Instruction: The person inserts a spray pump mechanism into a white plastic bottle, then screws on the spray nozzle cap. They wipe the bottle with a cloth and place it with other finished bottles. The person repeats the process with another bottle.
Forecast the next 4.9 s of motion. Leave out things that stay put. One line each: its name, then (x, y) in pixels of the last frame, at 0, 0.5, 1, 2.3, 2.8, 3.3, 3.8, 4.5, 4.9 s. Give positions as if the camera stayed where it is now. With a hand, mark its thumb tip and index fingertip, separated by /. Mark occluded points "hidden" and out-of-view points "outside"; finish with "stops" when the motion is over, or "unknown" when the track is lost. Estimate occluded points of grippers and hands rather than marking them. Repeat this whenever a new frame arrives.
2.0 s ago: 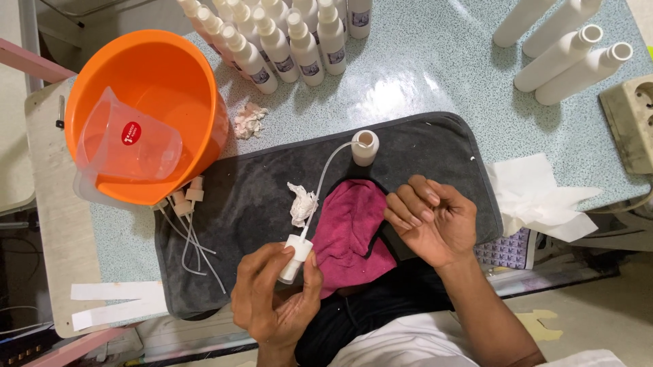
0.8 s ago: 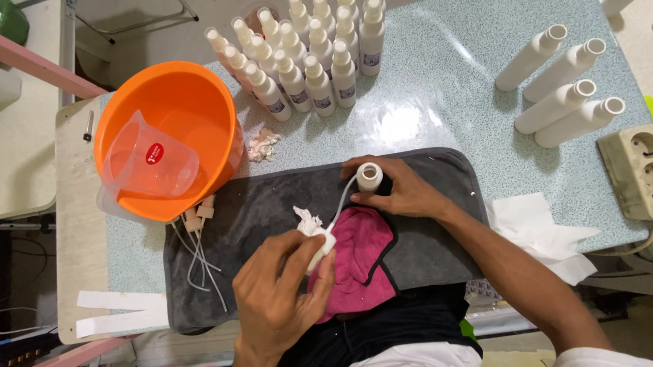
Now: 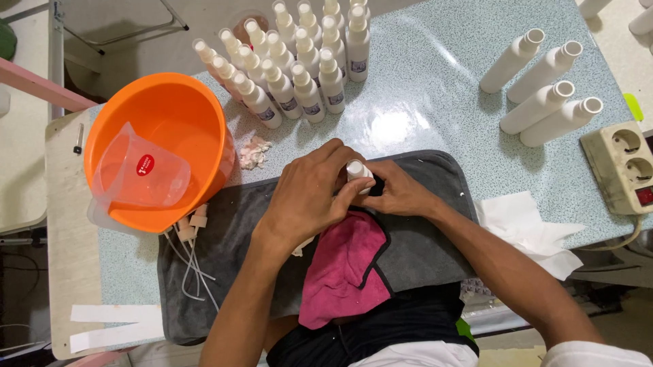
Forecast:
white spray pump with dip tube: (356, 170) (359, 177) (361, 182) (362, 186) (368, 189) (368, 191) hidden hidden hidden
left hand: (367, 182)/(362, 165) (363, 187)/(363, 171) (337, 196)/(366, 180) (351, 187)/(374, 190) (352, 193)/(373, 192) (354, 205)/(378, 183) (347, 202)/(377, 181) (374, 180)/(381, 170) (356, 187)/(365, 167)
right hand: (353, 198)/(352, 190) (352, 198)/(352, 190) (350, 200)/(342, 189) (366, 194)/(351, 172) (369, 194)/(354, 177) (369, 198)/(352, 176) (370, 189)/(364, 179) (376, 189)/(373, 179) (373, 182)/(373, 176)

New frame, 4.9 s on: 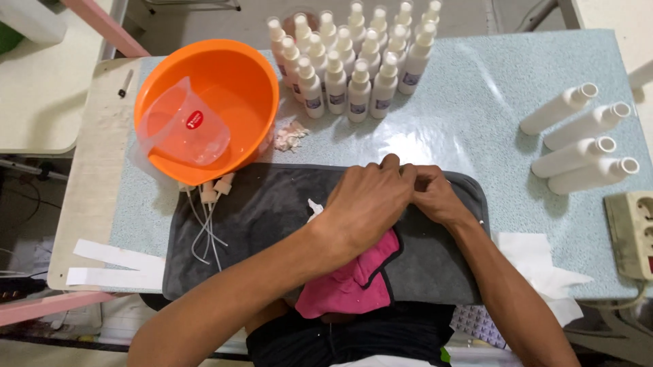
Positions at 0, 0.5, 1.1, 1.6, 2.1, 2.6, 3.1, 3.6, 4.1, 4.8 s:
white spray pump with dip tube: hidden (398, 172) (398, 188) (403, 185) (406, 198) (409, 202) (412, 222) (405, 210) (410, 219) (406, 195)
left hand: (386, 191)/(400, 174) (371, 212)/(414, 174) (412, 205)/(395, 176) (430, 194)/(390, 185) (444, 198)/(396, 195) (454, 212)/(399, 197) (436, 214)/(418, 218) (436, 199)/(402, 210) (443, 208)/(408, 218) (430, 180)/(401, 206)
right hand: (397, 192)/(397, 187) (382, 203)/(382, 190) (389, 220)/(381, 210) (384, 217)/(377, 200) (373, 224)/(373, 213) (367, 235)/(375, 228) (390, 229)/(401, 230) (379, 218)/(400, 222) (394, 234)/(409, 231) (382, 227)/(388, 215)

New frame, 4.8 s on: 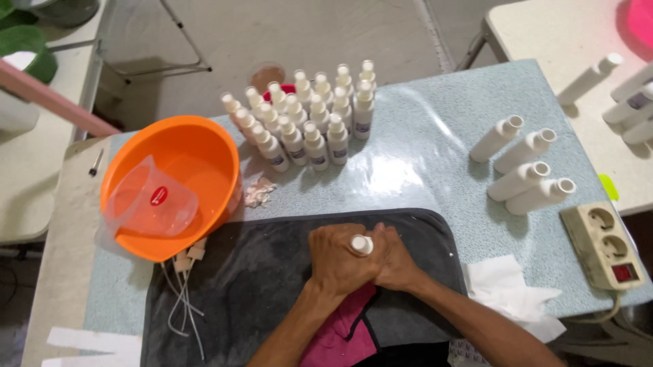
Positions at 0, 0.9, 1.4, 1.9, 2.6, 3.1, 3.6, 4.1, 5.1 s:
white plastic bottle: hidden (379, 243) (371, 251) (375, 251) (368, 249) (354, 227) (353, 235) (353, 234) (352, 250)
white spray pump with dip tube: (361, 245) (384, 203) (364, 211) (369, 209) (361, 217) (352, 191) (341, 193) (344, 189) (345, 198)
crumpled white tissue: hidden (319, 259) (349, 234) (354, 226) (340, 237) (361, 227) (361, 230) (354, 223) (336, 225)
left hand: (381, 228)/(359, 256) (335, 272)/(330, 242) (363, 245)/(364, 238) (359, 233)/(359, 232) (336, 235)/(343, 234) (356, 238)/(358, 234) (351, 237)/(351, 235) (347, 226)/(349, 223) (329, 229)/(328, 224)
right hand: (355, 272)/(360, 257) (358, 243)/(369, 253) (392, 211)/(346, 234) (397, 214)/(360, 238) (413, 221)/(339, 208) (395, 210)/(343, 207) (394, 222)/(345, 201) (393, 209)/(349, 196) (352, 257)/(342, 219)

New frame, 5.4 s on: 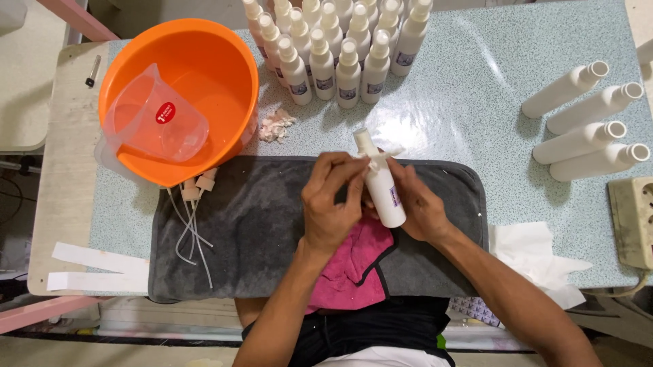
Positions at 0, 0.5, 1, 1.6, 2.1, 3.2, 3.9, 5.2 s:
white plastic bottle: (385, 195) (387, 189) (388, 191) (400, 194) (409, 198) (409, 186) (401, 189) (391, 192)
white spray pump with dip tube: (365, 144) (371, 140) (370, 139) (393, 137) (406, 139) (403, 136) (394, 139) (376, 146)
crumpled white tissue: (377, 160) (392, 162) (400, 169) (409, 167) (418, 167) (434, 201) (422, 193) (408, 181)
left hand: (363, 167)/(366, 162) (377, 177)/(385, 171) (384, 181)/(390, 178) (385, 170)/(401, 165) (398, 172)/(410, 167) (409, 213)/(420, 209) (402, 196)/(405, 193) (393, 195)/(398, 191)
right hand: (405, 174)/(372, 161) (429, 159)/(375, 145) (433, 158)/(378, 147) (436, 161)/(390, 158) (431, 160)/(390, 156) (429, 148)/(374, 143) (429, 154)/(368, 149) (436, 177)/(377, 149)

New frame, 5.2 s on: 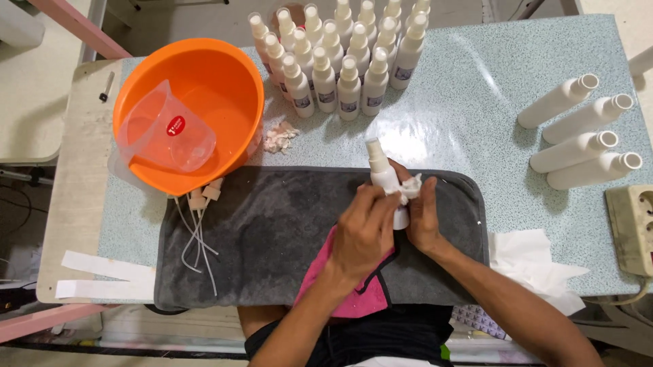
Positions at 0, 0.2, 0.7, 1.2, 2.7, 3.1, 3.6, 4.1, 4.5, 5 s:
white plastic bottle: (392, 199) (390, 201) (372, 204) (370, 207) (408, 200) (422, 186) (419, 188) (393, 202) (369, 189) (391, 163)
white spray pump with dip tube: (377, 155) (367, 152) (359, 155) (351, 155) (402, 147) (439, 133) (426, 134) (410, 169) (373, 144) (409, 119)
crumpled white tissue: (408, 189) (391, 163) (384, 176) (372, 163) (411, 169) (391, 227) (333, 197) (325, 201) stops
left hand: (394, 202)/(399, 198) (379, 173)/(379, 168) (365, 185)/(368, 182) (359, 171)/(359, 165) (389, 178)/(397, 176) (373, 233)/(379, 228) (328, 206)/(327, 209) (398, 233)/(378, 197) (374, 212)/(365, 199) (355, 224)/(331, 247)
right hand: (435, 184)/(378, 158) (410, 181)/(377, 155) (363, 208)/(363, 180) (361, 214)/(367, 171) (431, 167)/(391, 168) (451, 161)/(401, 140) (444, 159)/(382, 147) (398, 208)/(376, 154) (374, 203)/(368, 170) (381, 174)/(392, 144)

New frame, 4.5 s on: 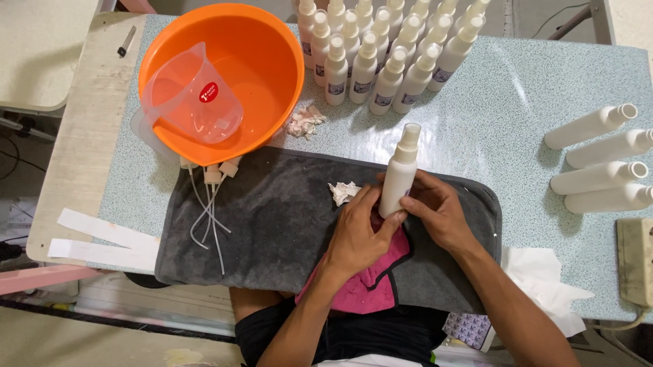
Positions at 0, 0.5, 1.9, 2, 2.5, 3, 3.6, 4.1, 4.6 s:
white plastic bottle: (397, 188) (421, 165) (436, 93) (435, 92) (437, 86) (439, 82) (438, 84) stops
white spray pump with dip tube: (408, 143) (448, 123) (455, 60) (455, 61) (455, 60) stops
left hand: (402, 212)/(393, 198) (381, 221)/(353, 241) (339, 245)/(355, 260) (345, 253)/(355, 259) (352, 233)/(360, 237) stops
right hand: (399, 203)/(396, 168) (410, 174)/(425, 145) (420, 106)/(443, 80) (419, 105)/(444, 79) (417, 103)/(442, 79) (417, 103)/(438, 83) (401, 112)/(449, 87) (397, 108)/(444, 93) (402, 100)/(440, 104)

